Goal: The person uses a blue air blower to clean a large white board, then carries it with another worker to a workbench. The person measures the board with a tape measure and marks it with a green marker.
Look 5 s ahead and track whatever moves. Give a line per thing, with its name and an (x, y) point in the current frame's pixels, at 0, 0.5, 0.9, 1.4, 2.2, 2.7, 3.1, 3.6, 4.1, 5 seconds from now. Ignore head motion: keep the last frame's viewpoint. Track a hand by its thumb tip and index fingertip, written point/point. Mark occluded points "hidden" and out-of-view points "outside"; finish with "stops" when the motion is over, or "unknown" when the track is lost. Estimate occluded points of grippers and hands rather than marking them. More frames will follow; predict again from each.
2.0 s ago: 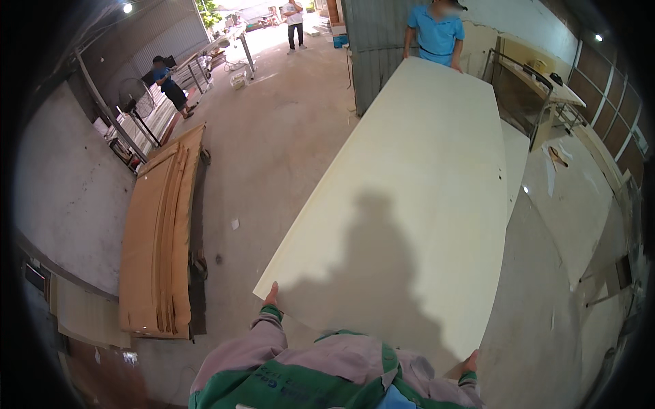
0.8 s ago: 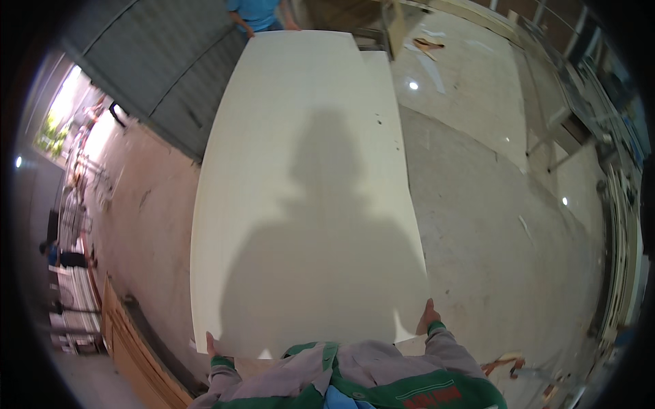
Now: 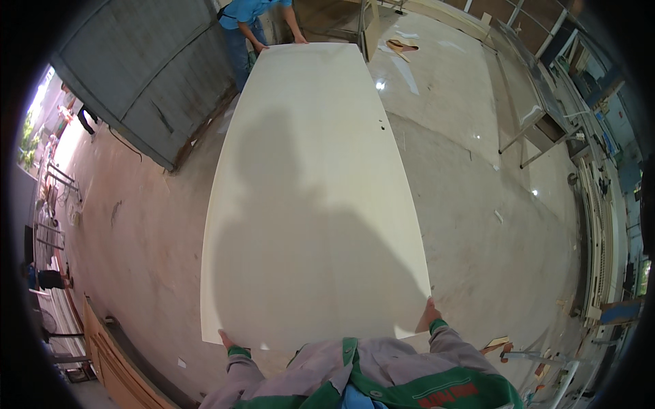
large white door board: (312, 169) (320, 165) (322, 167) (315, 204) (342, 207) (342, 207) (342, 207) hidden hidden hidden
left hand: (218, 331)/(231, 319) (230, 313)/(243, 306) (241, 303)/(251, 298) (243, 301)/(253, 299) (342, 337)/(339, 329) (420, 308)/(410, 304) (517, 293)/(510, 288) (552, 301)/(549, 298) (565, 303)/(562, 299) (586, 318)/(584, 318)
right hand: (429, 296)/(426, 310) (429, 283)/(427, 298) (434, 270)/(434, 284) (450, 266)/(441, 278) (417, 400)/(412, 407) (465, 401)/(455, 402) (455, 396)/(442, 401) (550, 353)/(544, 355) (558, 370)/(552, 373) (594, 369)/(590, 372)

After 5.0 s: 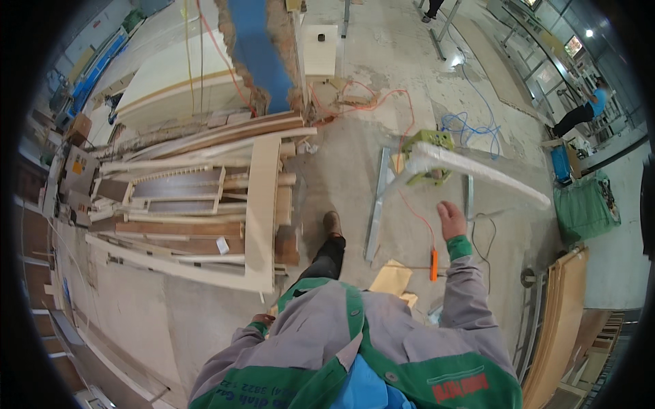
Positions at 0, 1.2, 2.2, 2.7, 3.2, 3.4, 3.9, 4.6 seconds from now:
small clear plastic water bottle: hidden (283, 21) (283, 21) (283, 21) (279, 20) (286, 18) (299, 22) (289, 13)
black cloth: hidden (280, 25) (280, 25) (280, 25) (280, 25) (282, 29) (310, 31) (310, 31)
left hand: (273, 318)/(274, 318) (337, 79)/(334, 83) (333, 27)/(333, 33) (298, 11)/(300, 23) (278, 23)/(279, 29) (284, 24)/(288, 30) (304, 40)/(314, 46) (291, 6)/(293, 13)
right hand: (439, 207)/(442, 203) (417, 45)/(420, 49) outside outside (272, 25)/(263, 29) (284, 32)/(278, 35) (301, 22)/(295, 28) outside

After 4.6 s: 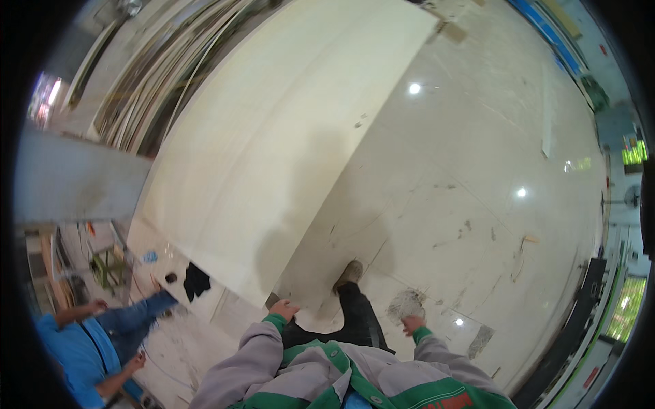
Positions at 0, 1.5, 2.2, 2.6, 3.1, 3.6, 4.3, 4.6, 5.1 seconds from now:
large white door board: (281, 128) (281, 128) (281, 128) (281, 128) (338, 43) (345, 30) (363, 15) (367, 13) (380, 15)
left hand: (298, 307)/(286, 298) (426, 56)/(414, 61) (438, 39)/(442, 50) (439, 39)/(446, 46) (435, 39)/(429, 42) (447, 38)/(451, 46) (453, 34)/(457, 44) (462, 33)/(467, 42) (481, 53)/(480, 61)
right hand: (400, 326)/(401, 319) (496, 33)/(494, 39) outside outside outside outside outside outside outside

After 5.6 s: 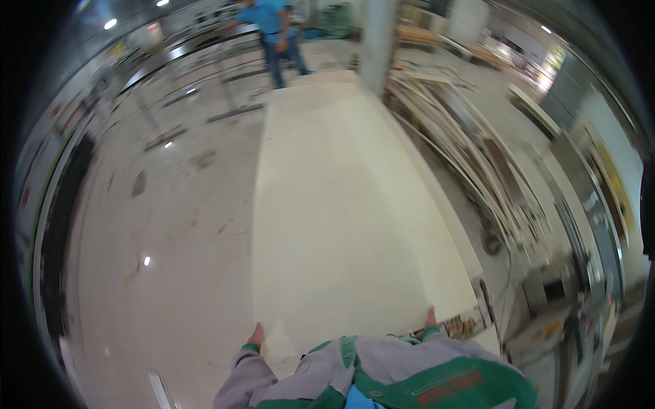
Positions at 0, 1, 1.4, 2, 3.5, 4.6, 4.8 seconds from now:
large white door board: (343, 194) (336, 188) (325, 183) (296, 155) (261, 74) (277, 44) (283, 41)
left hand: (258, 321)/(259, 329) (267, 325)/(266, 343) (254, 320)/(252, 340) (208, 280)/(208, 301) (188, 108)/(185, 115) (221, 58)/(219, 64) (228, 54)/(227, 59)

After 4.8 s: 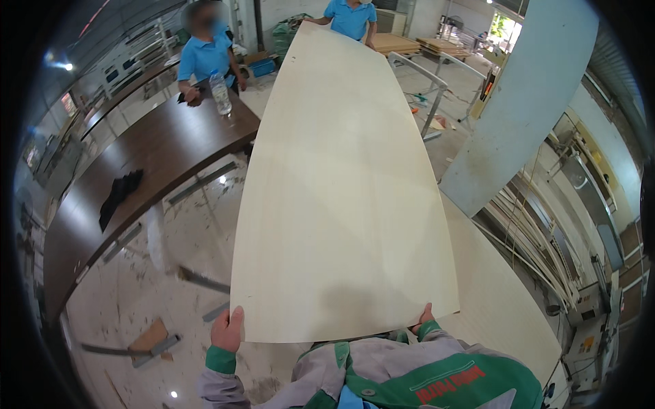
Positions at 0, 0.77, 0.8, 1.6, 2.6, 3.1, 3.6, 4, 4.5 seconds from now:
large white door board: (338, 169) (350, 92) (352, 90) (363, 73) (367, 60) (370, 44) (377, 42) (397, 45) (421, 64)
left hand: (239, 309)/(240, 314) (250, 166)/(248, 175) (251, 160)/(249, 169) (293, 91)/(292, 102) (299, 77)/(296, 88) (300, 62)/(298, 71) (311, 44)/(312, 51) (333, 51)/(335, 58) (371, 59)/(370, 67)
right hand: (431, 303)/(414, 302) (420, 213)/(410, 213) (420, 209)/(411, 210) (414, 152)/(407, 156) (385, 116)/(378, 118) (360, 87)/(356, 88) (356, 72)/(353, 75) (384, 80)/(383, 81) (422, 97)/(421, 102)

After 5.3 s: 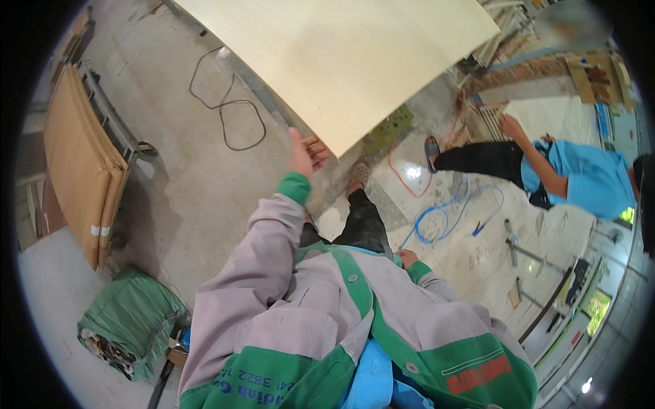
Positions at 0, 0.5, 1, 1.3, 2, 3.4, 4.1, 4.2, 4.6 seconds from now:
large white door board: (327, 36) outside stops
green utility knife: hidden hidden hidden hidden (397, 278) (476, 109) (483, 44) (482, 44) (473, 43)
left hand: (294, 132)/(319, 141) (225, 255)/(225, 263) (262, 224)/(260, 231) (259, 228)/(251, 232) (264, 212)/(258, 211) (482, 34)/(481, 21) (494, 28)/(495, 26) stops
right hand: (391, 252)/(390, 257) (365, 282)/(363, 280) (358, 264)/(358, 257) (357, 269)/(356, 265) (413, 276)/(410, 274) (479, 117)/(469, 112) (478, 43)/(479, 46) (476, 42)/(477, 46) (464, 43)/(468, 49)

